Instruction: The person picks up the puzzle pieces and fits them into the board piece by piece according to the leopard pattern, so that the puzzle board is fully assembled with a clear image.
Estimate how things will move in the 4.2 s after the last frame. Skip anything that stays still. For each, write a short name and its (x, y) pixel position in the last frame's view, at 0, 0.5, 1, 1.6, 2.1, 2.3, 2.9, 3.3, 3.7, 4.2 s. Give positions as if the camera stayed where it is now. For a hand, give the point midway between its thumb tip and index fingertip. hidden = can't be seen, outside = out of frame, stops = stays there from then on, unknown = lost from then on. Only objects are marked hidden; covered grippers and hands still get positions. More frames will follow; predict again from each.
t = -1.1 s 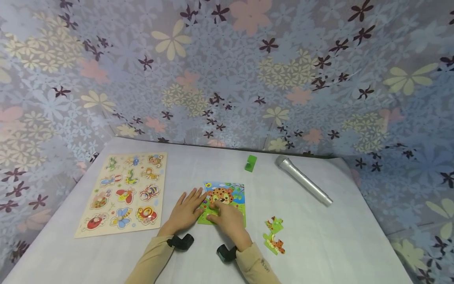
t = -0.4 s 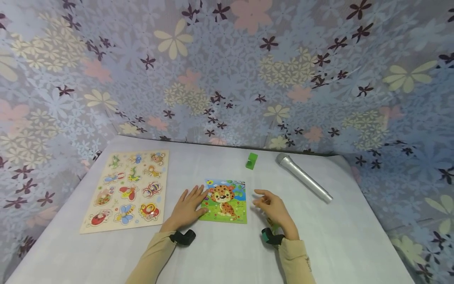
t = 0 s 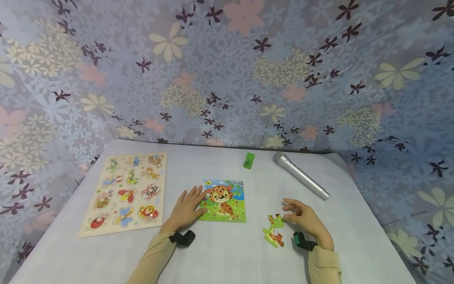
green jigsaw piece with leopard tail: (275, 221) (276, 221) (267, 214) (239, 209) stops
right hand: (287, 206) (284, 220) (274, 206) (247, 204) (245, 196) (241, 200) (240, 203) (241, 201) (248, 198) (281, 214)

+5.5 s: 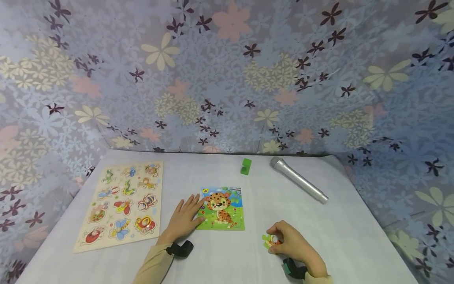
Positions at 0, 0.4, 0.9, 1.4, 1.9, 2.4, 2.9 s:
green jigsaw piece with leopard body: (271, 241) (271, 238) (250, 204) (236, 207) (225, 208) (220, 218) (220, 219)
right hand: (273, 241) (272, 238) (256, 201) (241, 201) (233, 202) (227, 210) (229, 214)

